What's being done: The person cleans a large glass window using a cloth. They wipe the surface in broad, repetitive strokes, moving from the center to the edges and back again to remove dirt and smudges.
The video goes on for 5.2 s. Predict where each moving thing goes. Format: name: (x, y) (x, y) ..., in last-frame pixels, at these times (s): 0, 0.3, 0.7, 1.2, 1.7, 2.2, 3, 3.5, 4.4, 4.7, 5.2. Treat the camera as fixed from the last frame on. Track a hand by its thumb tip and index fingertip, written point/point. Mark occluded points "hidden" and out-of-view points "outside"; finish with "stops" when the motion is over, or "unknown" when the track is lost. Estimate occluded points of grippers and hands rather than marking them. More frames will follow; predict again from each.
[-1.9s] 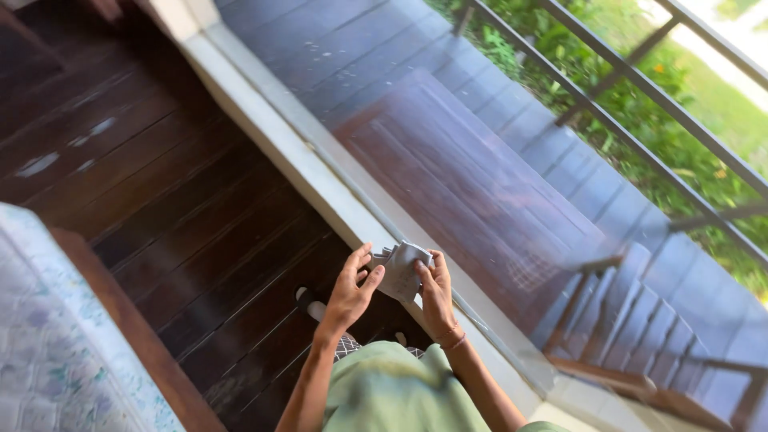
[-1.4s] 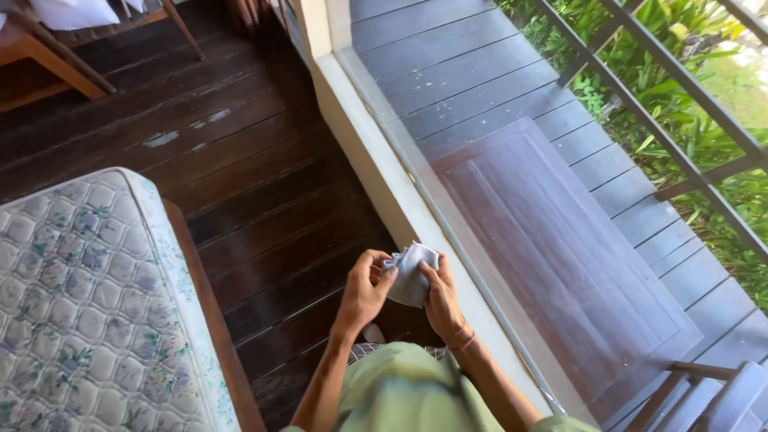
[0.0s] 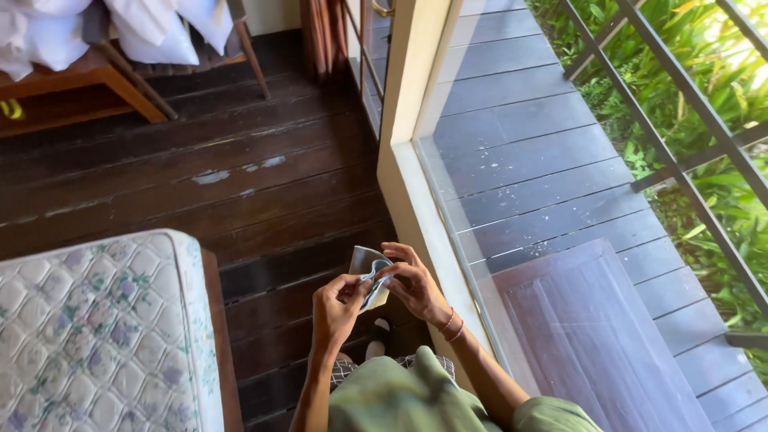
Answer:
grey cleaning cloth: (371, 274) (371, 221) (370, 141) (385, 84) outside (467, 32) outside outside (423, 57) outside (456, 114)
left hand: (369, 283)/(370, 281) (369, 222)/(372, 228) (367, 139)/(371, 137) (362, 75)/(367, 61) (375, 56)/(381, 51) (379, 61)/(382, 56) (382, 64)/(388, 62) (372, 60)/(376, 60) (353, 64)/(357, 63) (390, 53)/(394, 51) (384, 65)/(389, 63)
right hand: (384, 281)/(378, 280) (373, 227)/(376, 223) (368, 134)/(388, 124) (392, 76)/(386, 84) outside (455, 37)/(451, 21) outside outside (428, 64)/(418, 52) outside (445, 132)/(438, 127)

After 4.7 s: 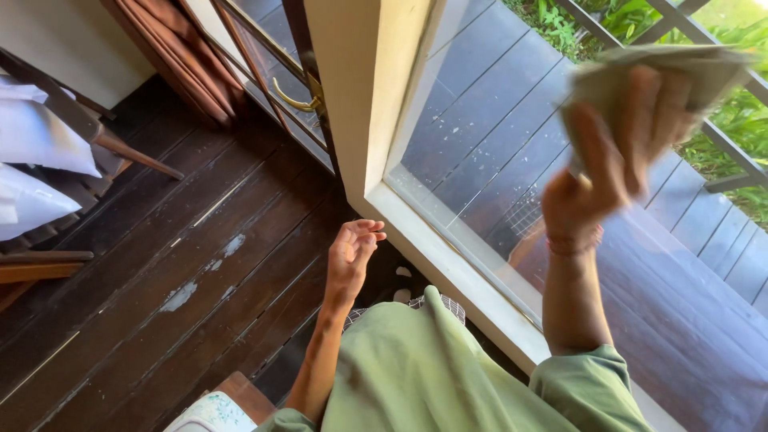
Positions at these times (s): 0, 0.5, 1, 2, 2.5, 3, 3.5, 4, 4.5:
grey cleaning cloth: (648, 96) (435, 176) (477, 182) (438, 239) outside (521, 187) (461, 226) outside (540, 218)
left hand: (373, 237)/(374, 226) (369, 246)/(370, 233) (387, 241)/(389, 229) (400, 236)/(401, 225) (427, 228)/(431, 219) (429, 241)/(432, 229) (431, 238)/(435, 229) (442, 239)/(447, 232) (452, 245)/(456, 237)
right hand: (599, 118)/(568, 109) (432, 202)/(421, 201) (483, 195)/(468, 181) (439, 238)/(434, 235) (729, 300)/(763, 275) (510, 209)/(495, 192) (472, 223)/(467, 217) outside (522, 228)/(508, 220)

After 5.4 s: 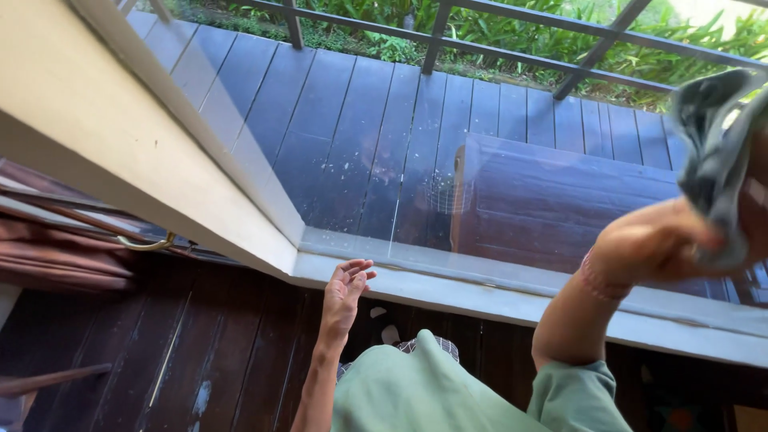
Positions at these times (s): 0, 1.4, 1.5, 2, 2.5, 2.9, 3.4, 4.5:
grey cleaning cloth: (718, 156) (755, 161) (678, 154) (399, 242) (675, 222) (636, 190) (462, 247) (489, 237)
left hand: (363, 273)/(364, 261) (340, 312)/(344, 301) (337, 318)/(341, 306) (327, 336)/(333, 324) (379, 310)/(381, 298) (477, 275)/(469, 260) (462, 272)/(438, 253) (447, 249)/(447, 226)
right hand: (694, 232)/(746, 220) (755, 190)/(761, 169) (676, 183)/(693, 149) (406, 248)/(391, 233) (674, 236)/(697, 239) (630, 214)/(613, 187) (463, 256)/(448, 258) (489, 234)/(491, 228)

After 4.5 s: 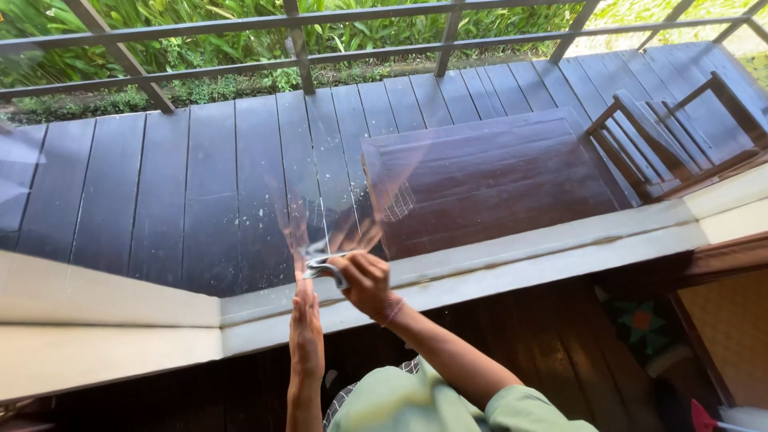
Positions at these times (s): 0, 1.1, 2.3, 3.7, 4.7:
grey cleaning cloth: (329, 270) (589, 125) (640, 95) (647, 117) (504, 239)
left hand: (296, 298)/(303, 269) (385, 285)/(345, 250) (374, 285)/(341, 252) (388, 281)/(344, 249) (460, 272)/(410, 238)
right hand: (326, 268)/(329, 260) (565, 139)/(591, 138) (646, 114)/(679, 89) (653, 127)/(659, 116) (525, 240)/(526, 230)

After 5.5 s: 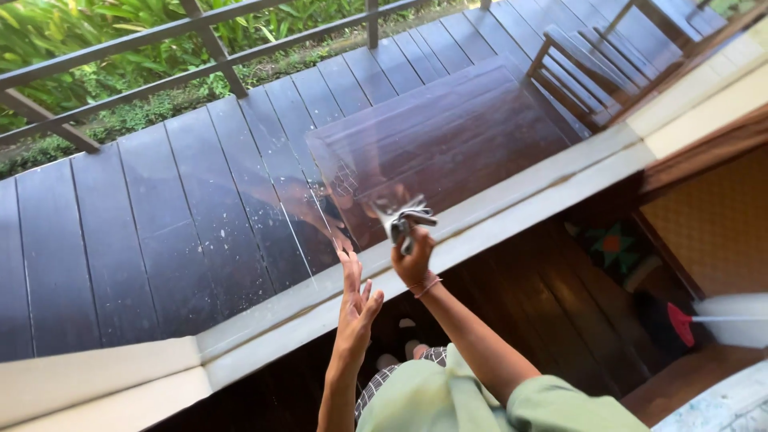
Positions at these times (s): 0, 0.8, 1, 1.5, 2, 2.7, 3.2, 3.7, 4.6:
grey cleaning cloth: (407, 223) (757, 105) (617, 62) (431, 232) (655, 144) (692, 80) (629, 119) (632, 101) (669, 93)
left hand: (380, 292)/(342, 251) (409, 280)/(380, 246) (444, 267)/(405, 239) (485, 236)/(429, 238) (487, 227)/(428, 230) (506, 227)/(441, 226) (503, 226)/(438, 227) (499, 225)/(436, 227) (497, 230)/(432, 225)
right hand: (402, 234)/(407, 227) (740, 129)/outside (611, 93)/(645, 75) (434, 247)/(435, 240) (683, 165)/(707, 159) (686, 84)/(689, 74) (626, 122)/(628, 116) (620, 118)/(622, 104) (682, 87)/(683, 85)

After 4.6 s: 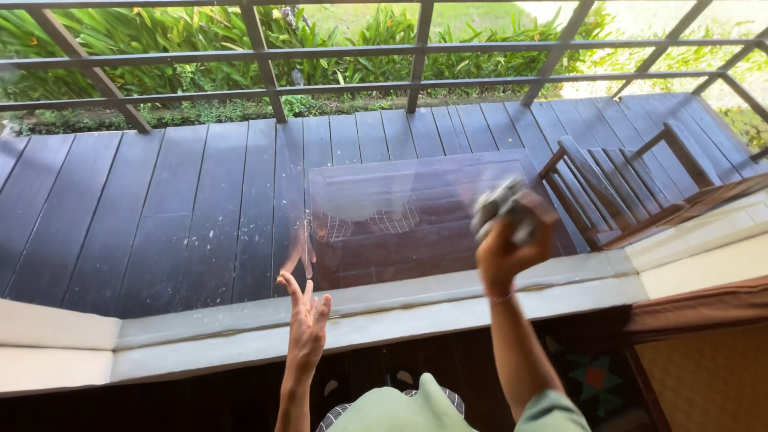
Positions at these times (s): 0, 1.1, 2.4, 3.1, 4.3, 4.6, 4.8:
grey cleaning cloth: (504, 211) (513, 198) (467, 233) outside (631, 174) (461, 257) (497, 237)
left hand: (329, 296)/(279, 270) (304, 305)/(266, 269) (452, 298)/(399, 261) (471, 273)/(422, 247) (461, 270)/(415, 243) stops
right hand: (516, 210)/(518, 208) (522, 198)/(532, 194) (459, 242)/(464, 245) outside (614, 182)/(623, 181) (455, 265)/(461, 263) (498, 246)/(500, 239)

